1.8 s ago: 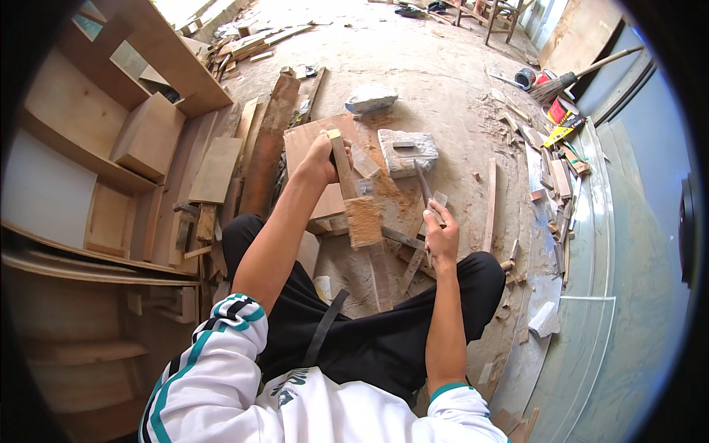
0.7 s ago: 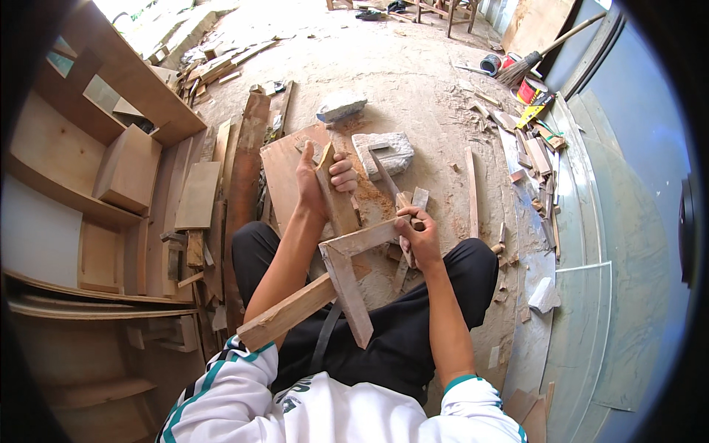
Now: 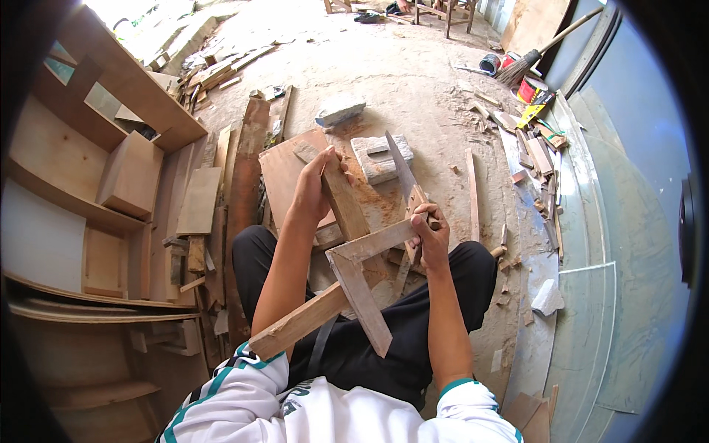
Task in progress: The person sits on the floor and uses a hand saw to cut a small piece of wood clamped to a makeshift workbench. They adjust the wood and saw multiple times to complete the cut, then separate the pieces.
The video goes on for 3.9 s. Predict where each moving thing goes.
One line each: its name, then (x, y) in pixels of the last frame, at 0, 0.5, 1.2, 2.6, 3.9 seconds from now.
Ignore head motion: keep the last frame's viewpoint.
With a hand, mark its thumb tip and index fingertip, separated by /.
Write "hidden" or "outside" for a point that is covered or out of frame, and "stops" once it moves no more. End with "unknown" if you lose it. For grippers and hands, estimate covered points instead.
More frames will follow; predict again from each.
joined wooden cross frame: (349, 251) (357, 245) (387, 213) (332, 201) (372, 189)
hand saw with wooden handle: (412, 188) (414, 190) (441, 192) (429, 134) (456, 186)
left hand: (327, 148)/(341, 156) (339, 134)/(344, 143) (321, 208)/(367, 211) (309, 207)/(310, 216) (294, 181)/(308, 177)
right hand: (414, 216)/(419, 212) (418, 211)/(422, 213) (461, 197)/(455, 201) (412, 158)/(416, 148) (447, 179)/(447, 190)

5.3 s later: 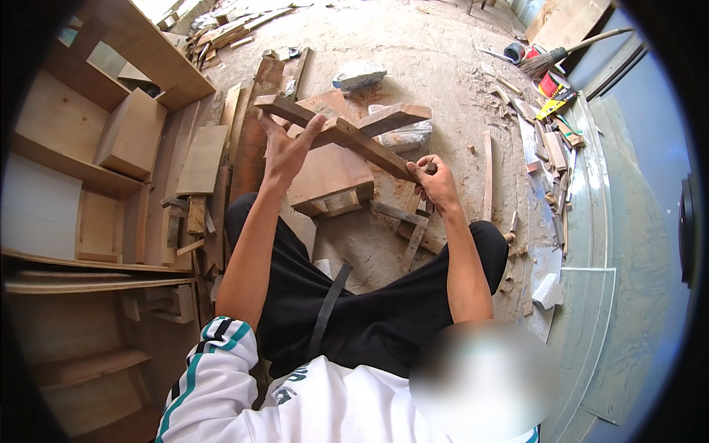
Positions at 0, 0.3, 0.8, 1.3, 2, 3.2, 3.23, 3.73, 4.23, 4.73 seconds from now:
joined wooden cross frame: (341, 132) (328, 145) (342, 146) (357, 162) (334, 85) (320, 157) (319, 157) (326, 153) (319, 138) (311, 137)
hand saw with wooden handle: (427, 179) (424, 187) (448, 180) (462, 145) (470, 156) (409, 145) (408, 144) (410, 148) (415, 152) (404, 141)
left hand: (314, 117)/(285, 107) (298, 118)/(303, 126) (301, 117)/(294, 117) (296, 134)/(307, 139) (331, 111)/(325, 96) (340, 185)/(343, 162) (340, 179)/(339, 157) (337, 161)/(329, 142) (321, 150)/(330, 127) (311, 149)/(323, 128)
right hand: (407, 165)/(418, 167) (402, 177)/(419, 177) (425, 175)/(439, 173) (430, 169)/(442, 167) (451, 169)/(458, 175) (386, 163)/(390, 159) (385, 163)/(389, 159) (389, 164)/(392, 163) (395, 161)/(401, 153) (381, 146)/(387, 137)

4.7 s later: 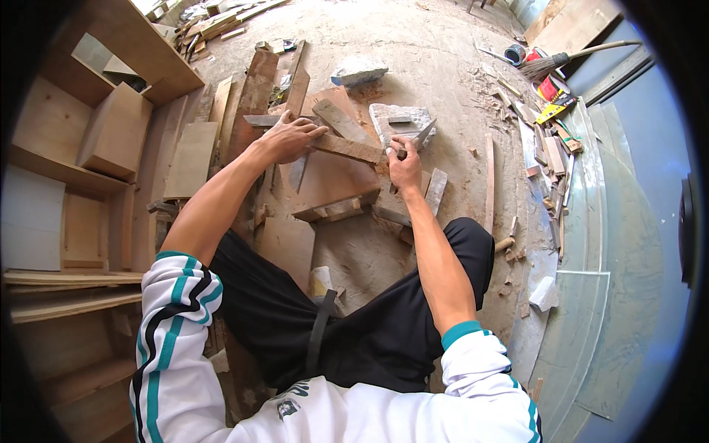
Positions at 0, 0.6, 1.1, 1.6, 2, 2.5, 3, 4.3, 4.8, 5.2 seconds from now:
joined wooden cross frame: (312, 136) (312, 145) (325, 147) (329, 142) (327, 135) (332, 133) (326, 141) (317, 138) stops
hand saw with wooden handle: (412, 144) (413, 151) (412, 160) (410, 161) (409, 161) (408, 160) (408, 161) (423, 162) (400, 145) (409, 143)
short flat wood block: (341, 123) (341, 123) (341, 123) (341, 123) (341, 123) (341, 123) (341, 123) (365, 140) (359, 136) (356, 132)
left hand: (312, 150)/(325, 128) (309, 158)/(323, 134) (318, 158)/(333, 136) (321, 152)/(341, 132) (317, 143)/(338, 126) (323, 138)/(346, 124) (314, 149)/(333, 130) (346, 191)/(344, 165) (351, 189)/(344, 165) (370, 183)/(350, 170)
right hand: (388, 148)/(394, 139) (383, 164)/(388, 160) (379, 181)/(388, 179) (371, 184)/(388, 182) (371, 183)/(385, 178) (371, 183)/(385, 175) (372, 182)/(387, 174) (385, 170)/(399, 170) (375, 172)/(387, 170) (370, 178)/(383, 174)

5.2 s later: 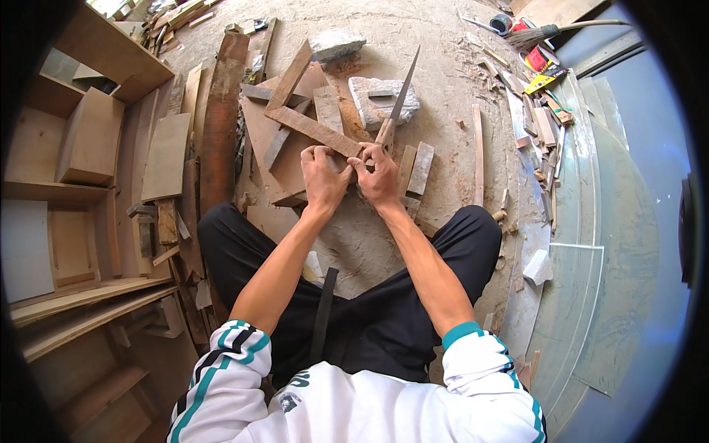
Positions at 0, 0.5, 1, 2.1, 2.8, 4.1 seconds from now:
joined wooden cross frame: (292, 119) (291, 116) (299, 119) (319, 103) (313, 114) (317, 113)
hand saw with wooden handle: (391, 120) (387, 124) (398, 125) (419, 128) (409, 137) (401, 129)
short flat wood block: (330, 116) (329, 118) (350, 126) stops
left hand: (352, 163)/(329, 152) (350, 165)/(330, 156) (332, 151)/(311, 140) (316, 129)/(302, 115) (312, 142)/(295, 127) (356, 136)/(329, 112)
right hand: (351, 159)/(364, 154) (346, 162)/(362, 159) (365, 152)/(376, 151) (391, 139)/(400, 143) (382, 152)/(394, 150) (370, 159)/(382, 152)

